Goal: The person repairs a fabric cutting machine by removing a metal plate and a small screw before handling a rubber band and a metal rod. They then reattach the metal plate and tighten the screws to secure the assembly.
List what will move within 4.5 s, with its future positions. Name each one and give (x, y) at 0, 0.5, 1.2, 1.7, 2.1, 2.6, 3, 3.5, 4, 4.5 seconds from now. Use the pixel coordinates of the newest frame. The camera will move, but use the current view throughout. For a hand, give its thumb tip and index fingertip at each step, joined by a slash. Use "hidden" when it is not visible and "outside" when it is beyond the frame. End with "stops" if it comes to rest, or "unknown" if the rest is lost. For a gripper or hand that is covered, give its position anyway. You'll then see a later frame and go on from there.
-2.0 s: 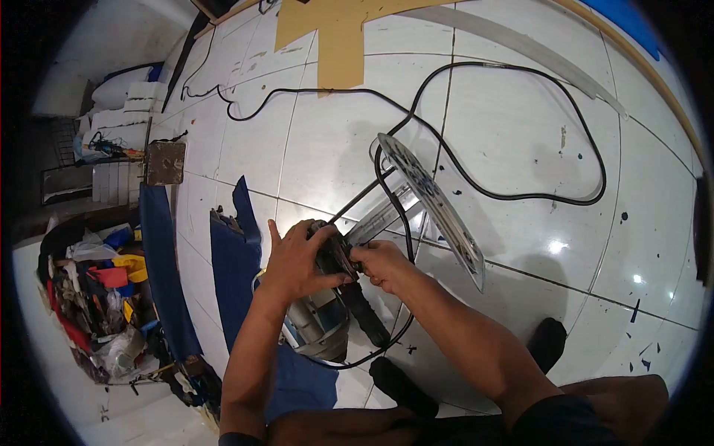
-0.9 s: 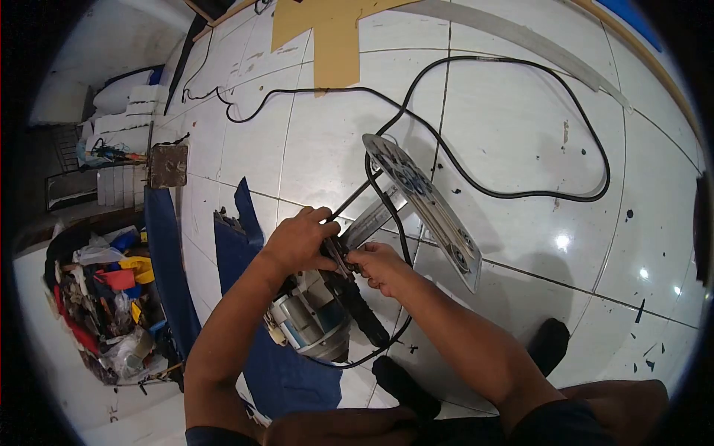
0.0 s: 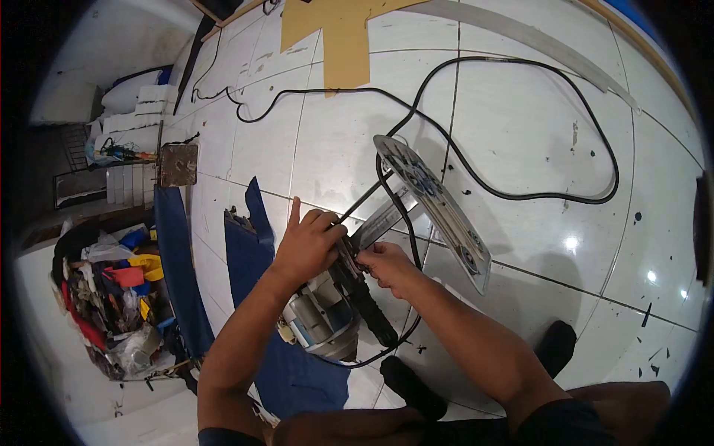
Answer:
silver fabric cutting machine: (338, 265) (339, 265) (336, 266) (322, 273) (321, 273) (326, 277) (328, 278) (320, 281) (322, 279) (333, 276)
left hand: (331, 252)/(342, 234) (332, 250)/(344, 231) (330, 252)/(341, 232) (348, 285)/(307, 222) (356, 289)/(314, 222) (348, 280)/(314, 221) (319, 255)/(303, 223) (319, 261)/(304, 227) (342, 288)/(326, 241) (363, 286)/(312, 231)
right hand: (356, 255)/(360, 259) (355, 257)/(362, 258) (356, 255)/(361, 260) (347, 264)/(357, 257) (343, 255)/(353, 255) (355, 282)/(369, 277) (462, 312)/(469, 309) (452, 302)/(458, 297) (454, 306)/(459, 294) (463, 295)/(462, 294)

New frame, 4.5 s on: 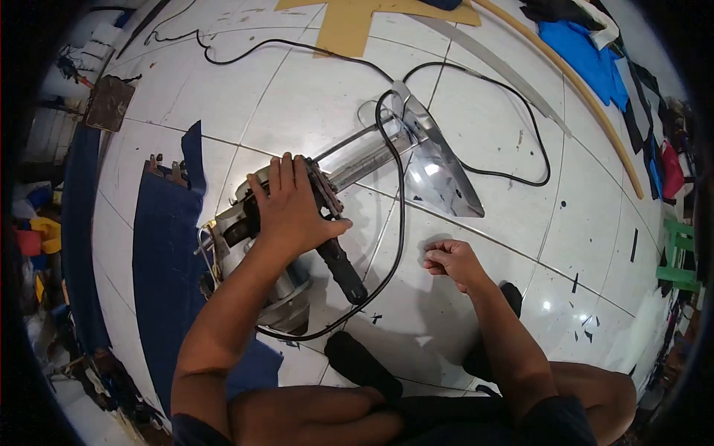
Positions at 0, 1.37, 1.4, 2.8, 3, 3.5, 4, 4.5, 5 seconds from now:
silver fabric cutting machine: (307, 214) (298, 208) (297, 209) (293, 220) (295, 220) (293, 218) (294, 220) (288, 222) (288, 223)
right hand: (429, 251)/(425, 252) (430, 258)/(437, 250) (430, 258)/(437, 251) (340, 194)/(340, 190) (335, 194)/(335, 190) (332, 192)/(333, 187) (333, 195)/(334, 188) (333, 197)/(334, 191) (334, 201)/(332, 193)

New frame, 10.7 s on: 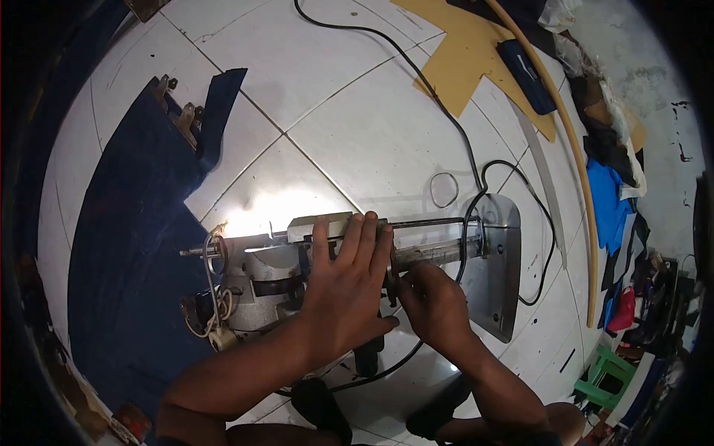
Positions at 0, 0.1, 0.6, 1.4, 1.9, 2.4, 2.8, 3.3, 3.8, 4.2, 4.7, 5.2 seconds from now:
silver fabric cutting machine: (329, 279) (328, 277) (324, 274) (323, 273) (325, 274) (328, 277) (331, 283) (346, 305) (352, 304) (368, 304) (355, 320) (352, 320)
left hand: (391, 317)/(384, 231) (391, 316)/(383, 232) (387, 312)/(383, 233) (389, 312)/(383, 231) (387, 310)/(383, 232) (386, 309)/(385, 231) (386, 317)/(390, 234) (388, 343)/(409, 266) (377, 439)/(364, 415) outside/(420, 438) outside outside
right hand: (402, 286)/(408, 283) (404, 287)/(409, 283) (409, 292)/(401, 279) (407, 287)/(402, 277) (410, 286)/(405, 283) (405, 289)/(402, 287) (408, 292)/(397, 288) (412, 309)/(407, 305) (416, 282)/(413, 276) (436, 283)/(427, 281) (415, 306)/(400, 310) (412, 303)/(398, 306)

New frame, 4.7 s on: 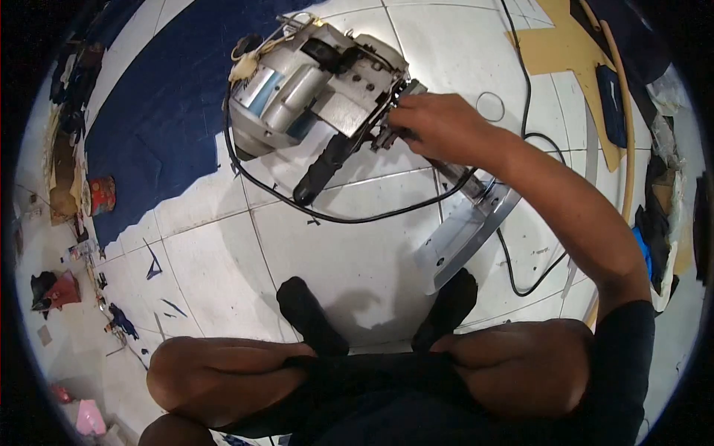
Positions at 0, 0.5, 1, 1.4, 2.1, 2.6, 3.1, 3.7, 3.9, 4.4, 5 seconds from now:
left hand: (244, 443)/(190, 388) (280, 421)/(258, 360) (280, 427)/(268, 354) (255, 442)/(238, 357) (51, 348)/(60, 282) (88, 288)/(119, 255) (206, 311)/(183, 266) (269, 336)/(247, 281) (273, 335)/(249, 283) (310, 289)/(301, 263) (377, 169)/(332, 153)
right hand: (413, 134)/(397, 126) (412, 131)/(398, 127) (405, 134)/(394, 129) (407, 134)/(399, 127) (407, 134)/(407, 129) (397, 133)/(400, 128) (398, 131)/(400, 127) (399, 125)/(401, 120) (398, 125)/(401, 119) (392, 127)/(398, 124) (398, 124)/(402, 124)

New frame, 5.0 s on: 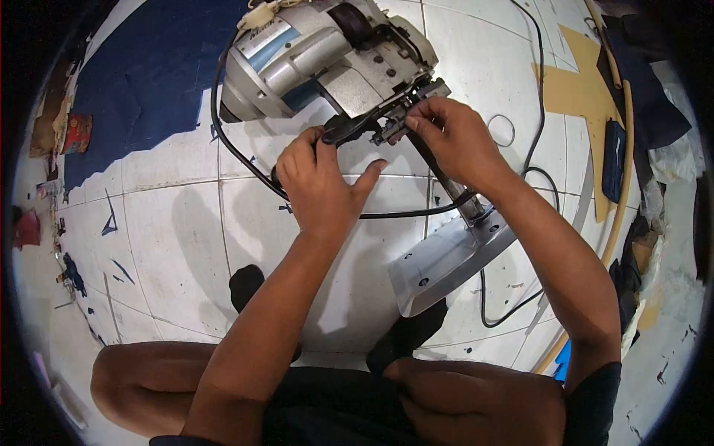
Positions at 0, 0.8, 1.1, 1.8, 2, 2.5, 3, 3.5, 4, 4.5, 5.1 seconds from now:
right hand: (413, 119)/(415, 121) (413, 121)/(422, 122) (411, 120)/(421, 121) (404, 119)/(410, 126) (404, 116)/(407, 127) (404, 122)/(404, 131) (400, 116)/(405, 129) (405, 120)/(408, 135) (411, 120)/(408, 136) (404, 128)/(408, 134) (407, 123)/(413, 128)

